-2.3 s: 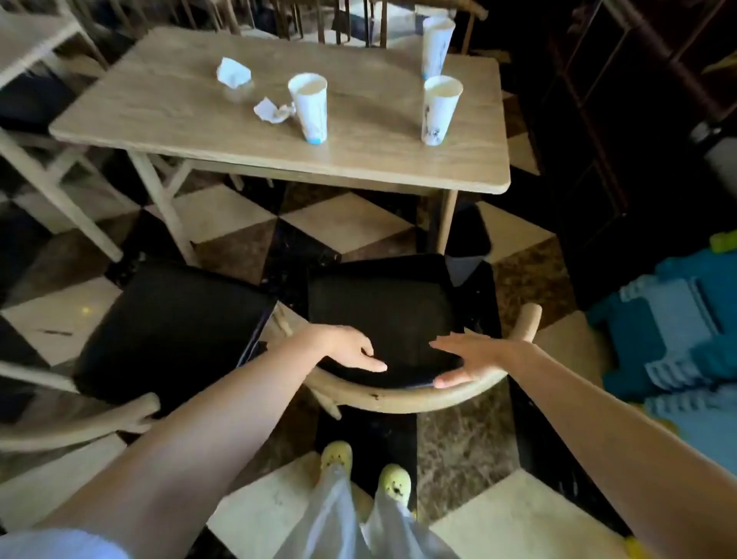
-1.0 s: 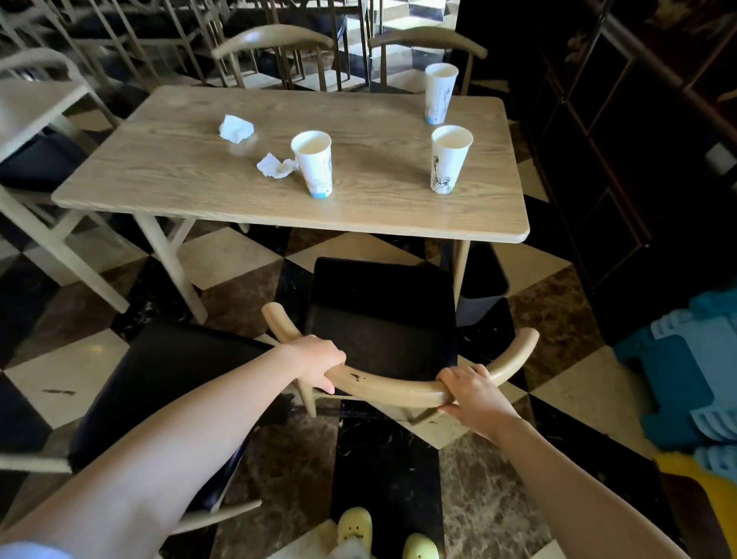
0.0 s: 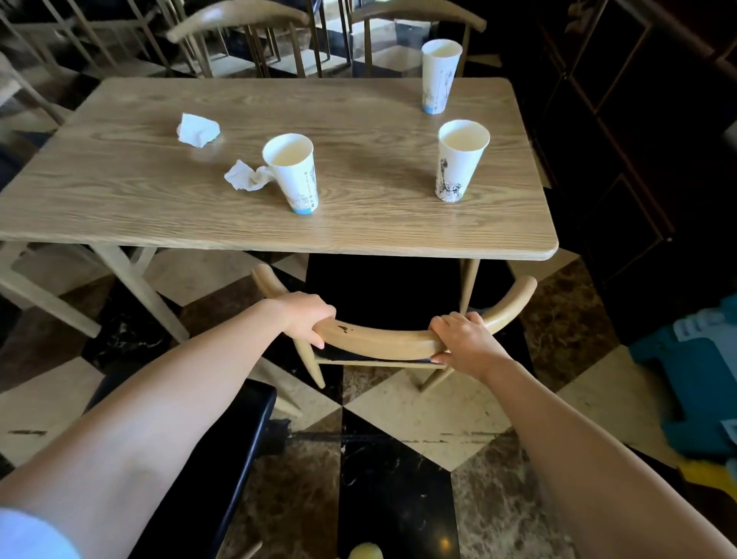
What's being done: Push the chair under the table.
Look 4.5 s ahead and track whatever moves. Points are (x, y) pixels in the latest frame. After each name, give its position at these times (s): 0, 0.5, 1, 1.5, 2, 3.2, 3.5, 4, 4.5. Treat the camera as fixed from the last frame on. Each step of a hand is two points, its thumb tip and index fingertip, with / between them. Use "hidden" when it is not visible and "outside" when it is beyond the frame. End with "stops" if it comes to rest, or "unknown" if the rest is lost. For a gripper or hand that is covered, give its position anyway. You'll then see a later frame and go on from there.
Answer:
wooden chair with black seat: (190, 473) (190, 473) (190, 473) (190, 473) (190, 473) (96, 515) (99, 497) (115, 441) (127, 407)
left hand: (324, 343)/(329, 322) (313, 348)/(321, 325) (323, 351)/(307, 304) (262, 529)/(256, 485) outside outside outside outside outside
right hand: (430, 353)/(433, 328) (417, 354)/(420, 331) (405, 352)/(419, 317) (323, 468)/(351, 417) outside outside outside outside/(2, 549) outside/(16, 490)

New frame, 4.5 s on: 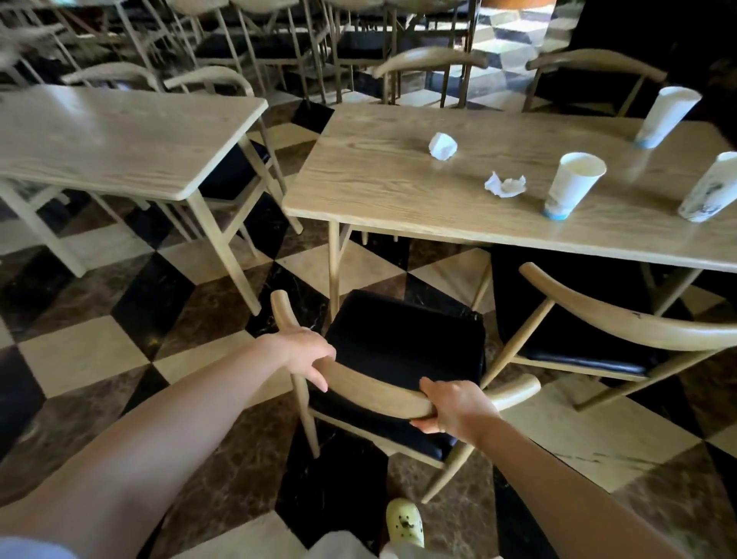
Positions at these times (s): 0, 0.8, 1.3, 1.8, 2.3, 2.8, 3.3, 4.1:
wooden chair with black seat: (397, 363) (361, 378) (365, 351) (375, 316) (387, 291) (392, 288) (393, 275) (386, 284)
left hand: (327, 388)/(327, 366) (297, 416)/(298, 385) (313, 382)/(311, 353) (333, 342)/(328, 322) (355, 310)/(347, 293) (361, 306)/(356, 291) (362, 295)/(356, 277) (409, 382)/(417, 356)
right hand: (412, 420)/(427, 396) (378, 442)/(392, 415) (389, 399)/(402, 375) (403, 351)/(412, 328) (418, 317)/(425, 297) (422, 314)/(427, 297) (424, 303)/(430, 286) (431, 397)/(460, 377)

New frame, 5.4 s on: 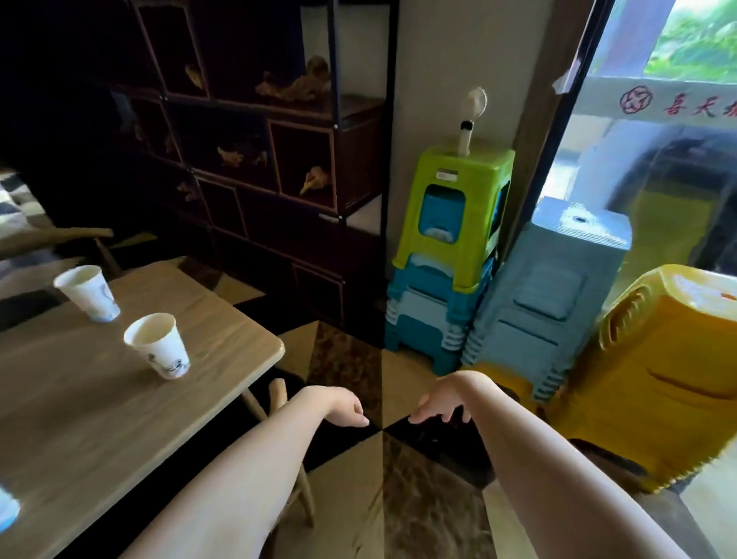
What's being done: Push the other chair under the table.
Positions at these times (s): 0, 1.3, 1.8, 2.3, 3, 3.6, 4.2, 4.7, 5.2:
wooden chair with black seat: (52, 248) (52, 248) (52, 248) (52, 248) (59, 275) (62, 286) (53, 299) (56, 330) (78, 357)
left hand: (370, 417)/(361, 413) (273, 278)/(273, 290) (216, 248)/(213, 259) (146, 235)/(148, 245) (50, 236)/(58, 249) (54, 234)/(78, 244) (39, 236)/(59, 246) (34, 255)/(56, 266) (43, 273)/(66, 284)
right hand: (411, 418)/(421, 407) (294, 265)/(301, 269) (225, 233)/(229, 237) (149, 219)/(152, 225) (11, 226)/(15, 233) (30, 233)/(27, 247) (2, 252)/(3, 253) outside outside

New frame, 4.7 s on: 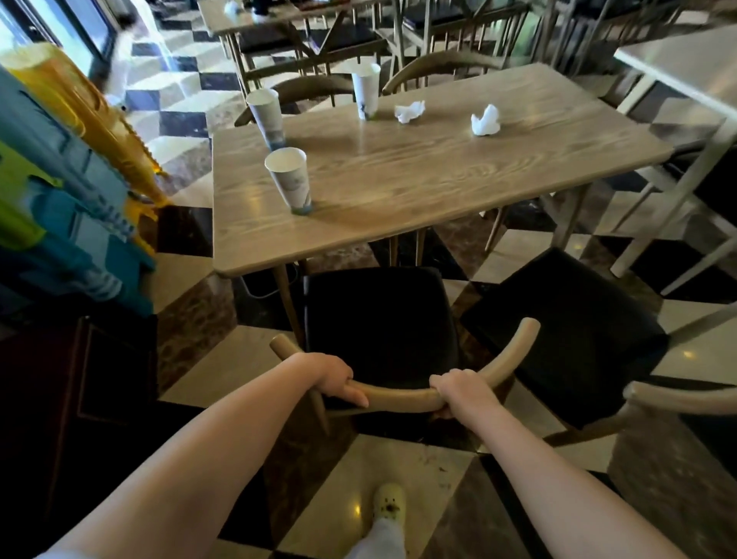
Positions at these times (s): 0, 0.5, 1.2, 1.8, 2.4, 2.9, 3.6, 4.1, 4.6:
wooden chair with black seat: (386, 346) (372, 310) (367, 306) (371, 292) (378, 301) stops
wooden chair with black seat: (587, 340) (587, 340) (587, 340) (587, 340) (587, 340) (603, 337) (605, 333) (618, 332) (599, 290)
left hand: (365, 401)/(347, 390) (353, 332)/(339, 330) (347, 323)/(341, 318) (381, 336)/(364, 307) (633, 440)/(598, 403) outside/(722, 370) outside/(735, 397) outside/(727, 389) (682, 321)/(658, 306)
right hand: (439, 403)/(434, 390) (415, 326)/(413, 317) (410, 318)/(407, 307) (437, 327)/(430, 300) (720, 463)/(689, 416) outside outside outside outside/(736, 280)

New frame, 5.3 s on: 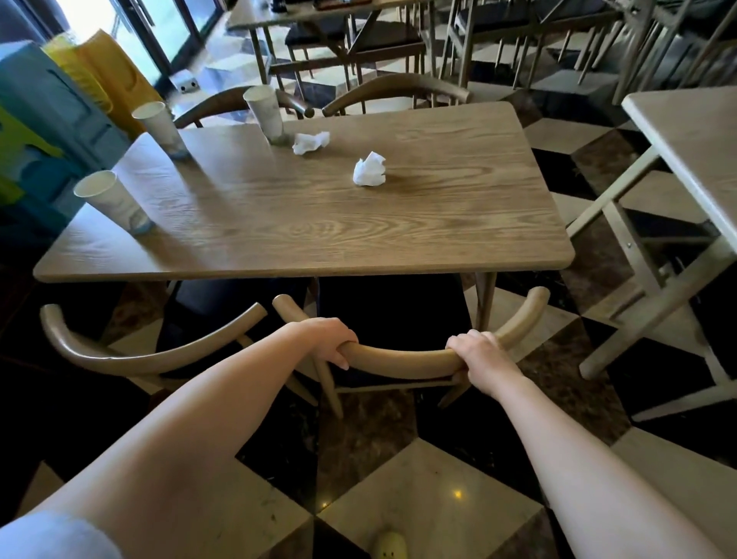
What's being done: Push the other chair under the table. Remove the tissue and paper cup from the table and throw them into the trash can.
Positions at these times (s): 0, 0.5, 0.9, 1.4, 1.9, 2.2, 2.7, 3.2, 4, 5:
crumpled white tissue ball: (370, 171) (370, 171) (370, 171) (370, 171) (370, 171) (370, 171) (362, 165) (324, 146) (308, 156) hidden
white paper cup with blue base: (266, 114) (266, 114) (266, 114) (266, 114) (266, 114) (266, 114) (266, 114) (266, 114) (266, 114) (222, 147)
left hand: (350, 364)/(357, 345) (331, 364)/(340, 348) (324, 365)/(336, 345) (337, 366)/(350, 346) (340, 364)/(345, 344) (336, 281)/(332, 287) (299, 209)/(289, 195) (281, 192)/(272, 185) (270, 118)/(237, 109) (228, 147)/(217, 128)
right hand: (470, 355)/(448, 344) (446, 360)/(432, 346) (442, 357)/(425, 348) (448, 360)/(432, 352) (441, 369)/(431, 352) (402, 310)/(409, 314) (360, 183)/(355, 168) (332, 147)/(327, 148) (312, 157)/(305, 155) (192, 106)/(195, 105)

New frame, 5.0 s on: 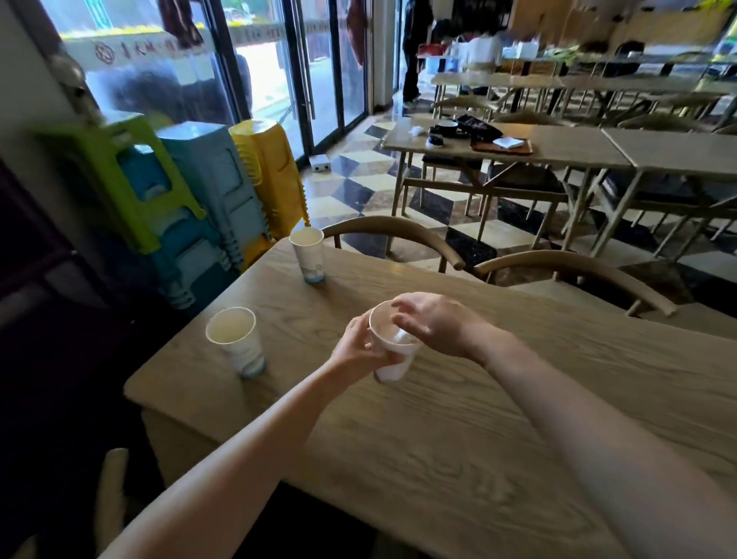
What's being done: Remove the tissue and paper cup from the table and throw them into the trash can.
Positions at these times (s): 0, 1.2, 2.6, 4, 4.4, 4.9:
white paper cup with blue base: (394, 342) (133, 319) (231, 230) (167, 193) (180, 194) (224, 263)
white paper cup with blue base: (309, 255) (309, 255) (308, 256) (186, 226) (194, 222) (226, 281)
white paper cup with blue base: (237, 341) (236, 335) (300, 239) (161, 208) (174, 206) (218, 270)
left hand: (411, 363)/(395, 317) (128, 325)/(125, 293) (219, 235)/(225, 208) (146, 200)/(169, 171) (165, 196)/(185, 168) (212, 265)/(226, 245)
right hand: (392, 314)/(389, 301) (213, 343)/(253, 305) (282, 243)/(323, 219) (142, 181)/(165, 162) (163, 176)/(183, 165) (222, 279)/(258, 273)

